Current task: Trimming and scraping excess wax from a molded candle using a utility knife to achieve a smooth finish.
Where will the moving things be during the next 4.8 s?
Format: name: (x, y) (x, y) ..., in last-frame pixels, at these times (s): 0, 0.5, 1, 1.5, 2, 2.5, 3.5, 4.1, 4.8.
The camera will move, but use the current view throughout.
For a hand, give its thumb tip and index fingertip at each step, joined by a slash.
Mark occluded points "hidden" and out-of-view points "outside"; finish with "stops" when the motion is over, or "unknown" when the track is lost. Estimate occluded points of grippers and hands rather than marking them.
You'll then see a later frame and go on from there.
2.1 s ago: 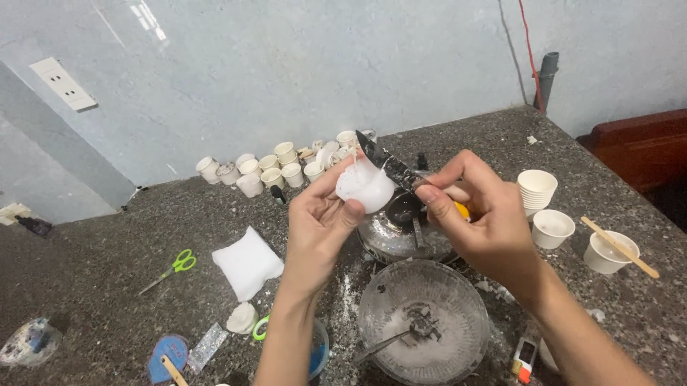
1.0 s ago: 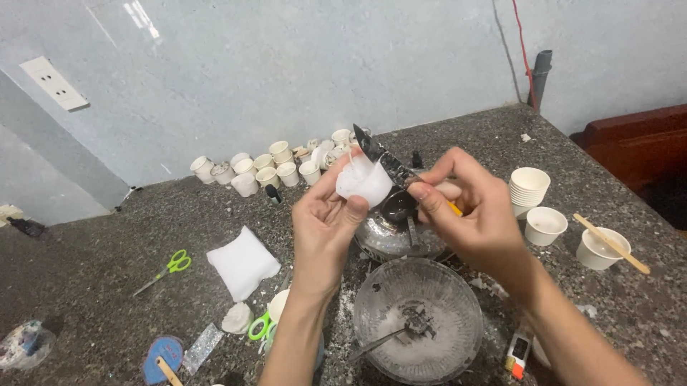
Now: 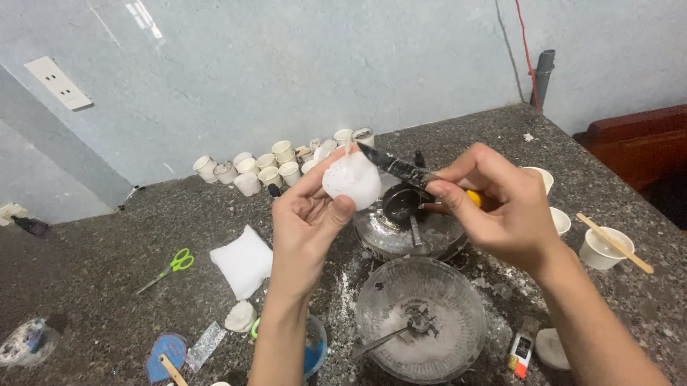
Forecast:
white wax candle: (351, 180) (346, 174) (354, 174) (354, 172) (344, 171) (338, 164) (342, 178) (346, 182) (343, 190)
yellow-handled knife: (424, 178) (402, 184) (398, 181) (400, 179) (396, 180) (404, 203) (386, 209) (387, 210) (384, 216)
left hand: (351, 202)/(347, 151) (335, 192)/(345, 147) (348, 194)/(354, 146) (356, 197)/(339, 145) (337, 183)/(347, 152) (340, 183)/(327, 134) (376, 203)/(340, 145) (375, 203)/(351, 153) (370, 208)/(352, 167)
right hand: (434, 193)/(440, 189) (408, 199)/(419, 209) (404, 194)/(420, 201) (405, 190)/(418, 198) (400, 193)/(417, 202) (397, 203)/(409, 216) (383, 223)/(369, 153) (383, 227)/(366, 165) (381, 232)/(366, 183)

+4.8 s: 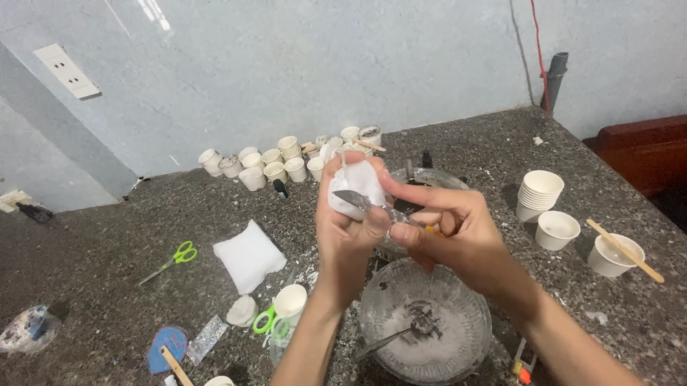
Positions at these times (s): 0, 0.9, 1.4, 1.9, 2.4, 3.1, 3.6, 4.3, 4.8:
white wax candle: (355, 188) (358, 191) (360, 192) (362, 185) (341, 174) (353, 176) (360, 183) (356, 191) (351, 194)
yellow-handled knife: (396, 216) (399, 215) (402, 214) (402, 195) (420, 180) (416, 191) (404, 215) (402, 215) (398, 216)
left hand: (384, 207)/(364, 164) (384, 209)/(367, 163) (388, 209)/(370, 168) (380, 194)/(371, 150) (302, 172)/(347, 139) (387, 207)/(353, 140) (400, 214)/(364, 152) (395, 210)/(367, 164) (395, 215)/(360, 162)
right hand: (393, 232)/(377, 182) (389, 232)/(375, 188) (392, 231)/(378, 190) (396, 211)/(393, 168) (422, 199)/(403, 155) (422, 207)/(411, 131) (407, 225)/(384, 152) (400, 225)/(380, 152) (396, 224)/(372, 164)

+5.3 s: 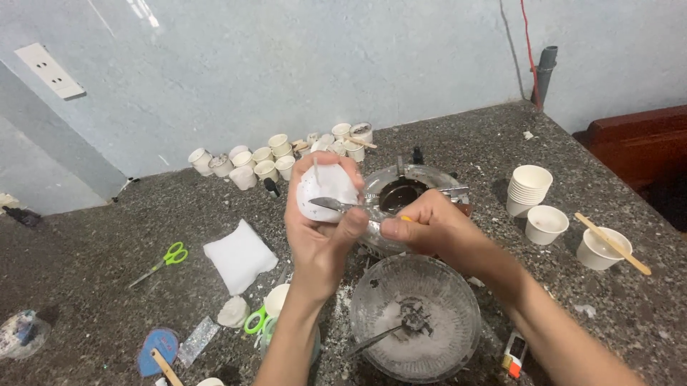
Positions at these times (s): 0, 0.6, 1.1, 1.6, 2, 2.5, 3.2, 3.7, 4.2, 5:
white wax candle: (326, 192) (331, 188) (335, 185) (336, 181) (347, 180) (345, 188) (351, 195) (363, 201) (344, 184) (331, 197)
yellow-handled knife: (372, 214) (374, 207) (376, 202) (376, 196) (390, 194) (388, 189) (395, 197) (411, 203) (412, 194) (392, 215)
left hand: (363, 207)/(340, 164) (359, 197)/(350, 156) (350, 188)/(356, 158) (366, 186)/(360, 151) (376, 200)/(362, 152) (384, 192)/(356, 157) (393, 199)/(358, 166) (413, 220)/(376, 167) (383, 218)/(340, 148) (402, 229)/(338, 160)
right hand: (381, 230)/(430, 249) (370, 222)/(423, 249) (378, 215)/(426, 244) (375, 206)/(423, 241) (394, 206)/(429, 234) (401, 196)/(435, 228) (405, 199)/(434, 228) (418, 206)/(434, 237) (425, 199)/(442, 239) (402, 217)/(433, 242)

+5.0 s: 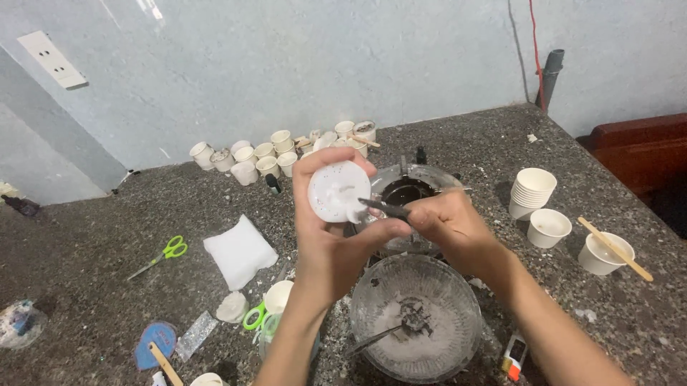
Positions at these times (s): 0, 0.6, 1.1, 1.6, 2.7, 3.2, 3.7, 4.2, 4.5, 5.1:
white wax candle: (339, 192) (354, 212) (350, 195) (350, 184) (358, 197) (365, 191) (340, 172) (363, 174) (363, 180) (348, 176)
yellow-handled knife: (398, 212) (406, 222) (397, 217) (398, 198) (404, 214) (398, 214) (418, 194) (410, 191) stops
left hand: (410, 227)/(347, 155) (408, 216)/(364, 185) (422, 229)/(361, 162) (409, 205)/(355, 152) (400, 210)/(368, 170) (424, 232)/(380, 165) (315, 184)/(334, 133) (395, 210)/(344, 129) (402, 204)/(349, 156) (384, 190)/(326, 156)
right hand: (409, 215)/(438, 241) (411, 228)/(389, 253) (420, 222)/(421, 250) (413, 204)/(432, 237) (409, 216)/(424, 240) (420, 220)/(426, 246) (424, 194)/(427, 237) (413, 191)/(424, 236) (418, 196)/(429, 231) (425, 195)/(447, 224)

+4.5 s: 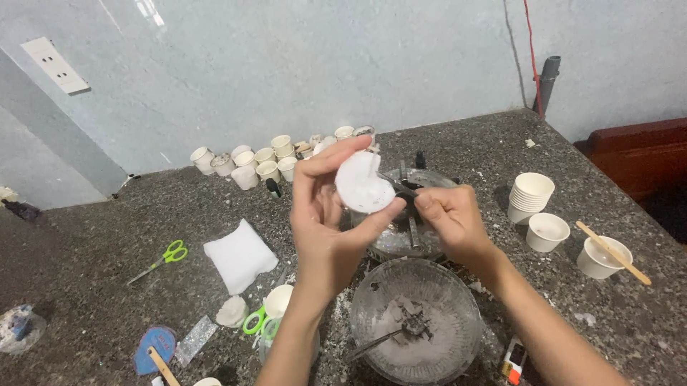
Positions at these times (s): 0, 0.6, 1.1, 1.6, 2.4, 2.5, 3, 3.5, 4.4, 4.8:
white wax candle: (363, 183) (349, 180) (354, 178) (352, 187) (362, 200) (361, 199) (349, 186) (353, 195) (360, 201) (361, 194)
yellow-handled knife: (409, 193) (409, 190) (417, 191) (414, 201) (419, 203) (419, 202) (413, 205) (415, 208) (420, 210) (422, 205)
left hand: (401, 207)/(350, 159) (384, 193)/(327, 160) (396, 200)/(341, 148) (404, 206)/(356, 151) (409, 206)/(376, 169) (411, 206)/(376, 167) (411, 212)/(355, 155) (407, 213)/(365, 162) (413, 214)/(376, 170) (410, 205)/(379, 169)
right hand: (417, 199)/(428, 234) (424, 198)/(445, 227) (424, 197)/(446, 224) (421, 205)/(441, 228) (428, 215)/(449, 225) (429, 218)/(450, 223) (427, 210)/(437, 230) (427, 212)/(437, 231) (434, 218)/(455, 222) (435, 213)/(454, 220)

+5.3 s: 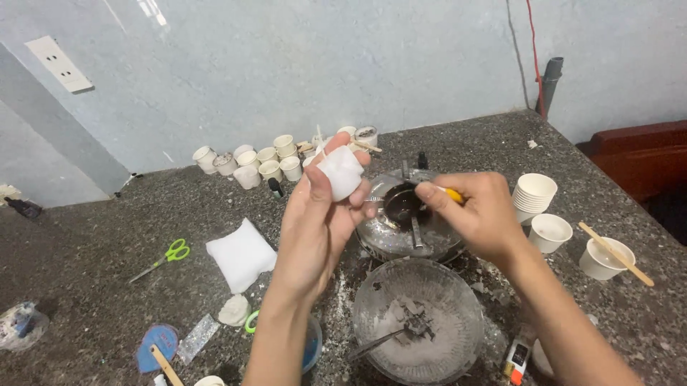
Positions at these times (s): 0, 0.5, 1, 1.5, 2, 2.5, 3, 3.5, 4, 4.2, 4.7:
white wax candle: (339, 174) (342, 172) (347, 178) (344, 188) (352, 184) (347, 184) (349, 184) (345, 191) (347, 193) stops
yellow-handled knife: (421, 191) (394, 199) (388, 211) (389, 218) (397, 205) (398, 217) (398, 216) (394, 220) stops
left hand: (314, 168)/(347, 134) (304, 174)/(334, 134) (380, 206)/(346, 144) (378, 211)/(354, 157) (394, 200)/(364, 154) (390, 220)/(351, 148) (392, 213)/(352, 152) (395, 219)/(351, 159) (396, 220)/(351, 162) (403, 227)/(355, 162) (405, 236)/(353, 165)
right hand: (420, 188)/(432, 225) (399, 215)/(440, 238) (392, 223)/(432, 254) (387, 230)/(418, 256) (396, 219)/(434, 243) (397, 230)/(434, 250) (397, 228)/(431, 249) (394, 229)/(423, 255) (396, 232)/(423, 255) (397, 234)/(422, 257) (402, 236)/(428, 253)

